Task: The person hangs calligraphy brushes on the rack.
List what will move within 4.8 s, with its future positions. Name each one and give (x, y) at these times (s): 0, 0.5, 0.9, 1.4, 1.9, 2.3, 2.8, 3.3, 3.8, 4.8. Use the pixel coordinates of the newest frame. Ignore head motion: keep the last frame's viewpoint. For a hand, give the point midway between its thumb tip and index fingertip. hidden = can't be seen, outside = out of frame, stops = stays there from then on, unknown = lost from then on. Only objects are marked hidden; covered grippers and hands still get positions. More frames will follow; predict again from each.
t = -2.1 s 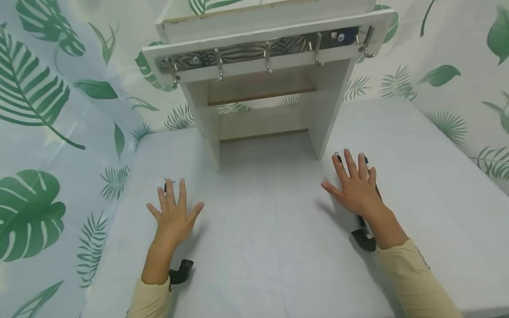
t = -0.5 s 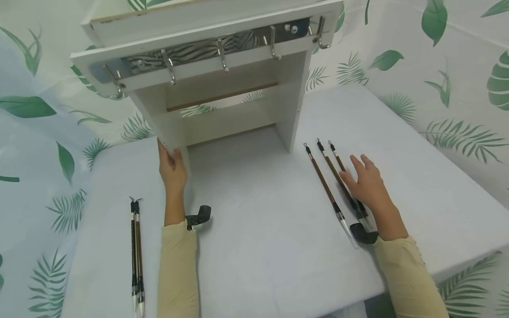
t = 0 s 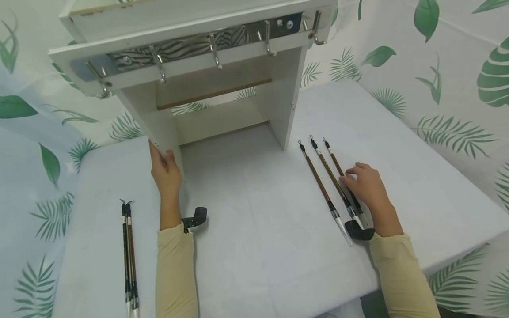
slim reddish-brown calligraphy brush: (346, 179) (346, 179) (345, 179) (346, 180) (348, 177) (349, 172) (347, 159) (342, 146) (336, 126) (329, 111)
right hand: (353, 177) (353, 179) (354, 179) (354, 179) (357, 178) (358, 173) (356, 158) (349, 145) (341, 138) (334, 123)

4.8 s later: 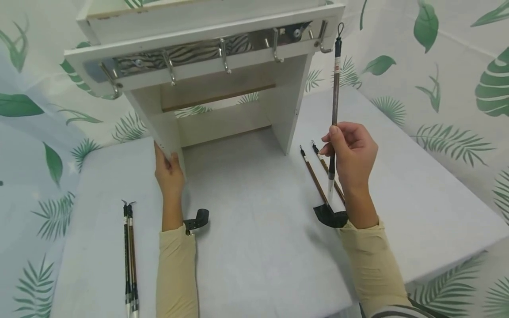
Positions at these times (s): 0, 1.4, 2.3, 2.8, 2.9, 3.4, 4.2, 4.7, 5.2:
slim reddish-brown calligraphy brush: (335, 117) (331, 131) (332, 130) (338, 132) (336, 131) (337, 130) (338, 130) (338, 130) (333, 132)
right hand: (338, 128) (334, 139) (336, 137) (345, 139) (343, 139) (341, 136) (342, 138) (340, 137) (337, 136)

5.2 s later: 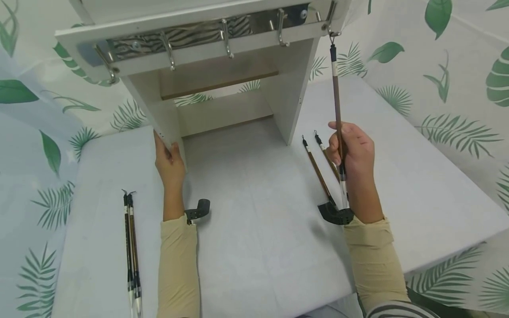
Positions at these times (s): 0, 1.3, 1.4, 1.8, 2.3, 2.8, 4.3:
slim reddish-brown calligraphy brush: (339, 123) (324, 110) (322, 110) (320, 106) (314, 94) stops
right hand: (343, 127) (325, 129) (323, 130) (325, 130) (337, 138) (338, 148) (340, 171)

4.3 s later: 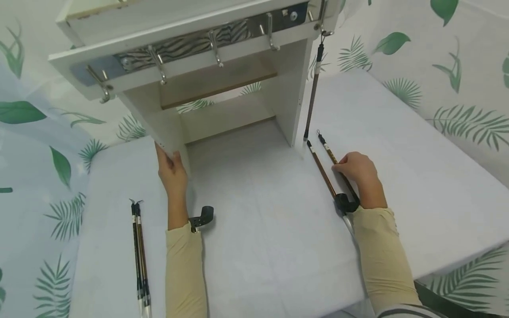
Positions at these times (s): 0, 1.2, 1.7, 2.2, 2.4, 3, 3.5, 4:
thick golden-brown calligraphy brush: (340, 171) (339, 164) (340, 160) (341, 147) (349, 137) (352, 125) (317, 130) (305, 130)
right hand: (345, 171) (345, 162) (344, 155) (347, 139) (355, 129) (357, 125) (324, 132) (312, 134)

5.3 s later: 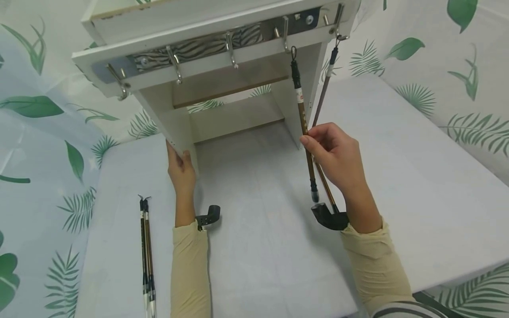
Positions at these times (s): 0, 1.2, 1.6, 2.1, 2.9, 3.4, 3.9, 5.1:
thick golden-brown calligraphy brush: (306, 136) (305, 135) (304, 134) (302, 131) (304, 126) (306, 126) stops
right hand: (313, 139) (312, 136) (311, 134) (310, 135) (310, 127) (311, 126) (312, 129) (312, 131)

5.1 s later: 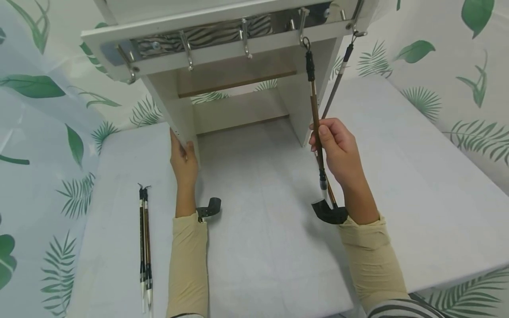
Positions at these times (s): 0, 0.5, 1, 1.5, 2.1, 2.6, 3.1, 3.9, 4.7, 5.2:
thick golden-brown calligraphy brush: (317, 126) (318, 126) (317, 127) (313, 128) (309, 128) (306, 127) (305, 123) (299, 115) (291, 107) (291, 107)
right hand: (321, 129) (323, 128) (321, 128) (318, 129) (315, 129) (312, 129) (309, 128) (307, 129) (324, 129) (339, 130)

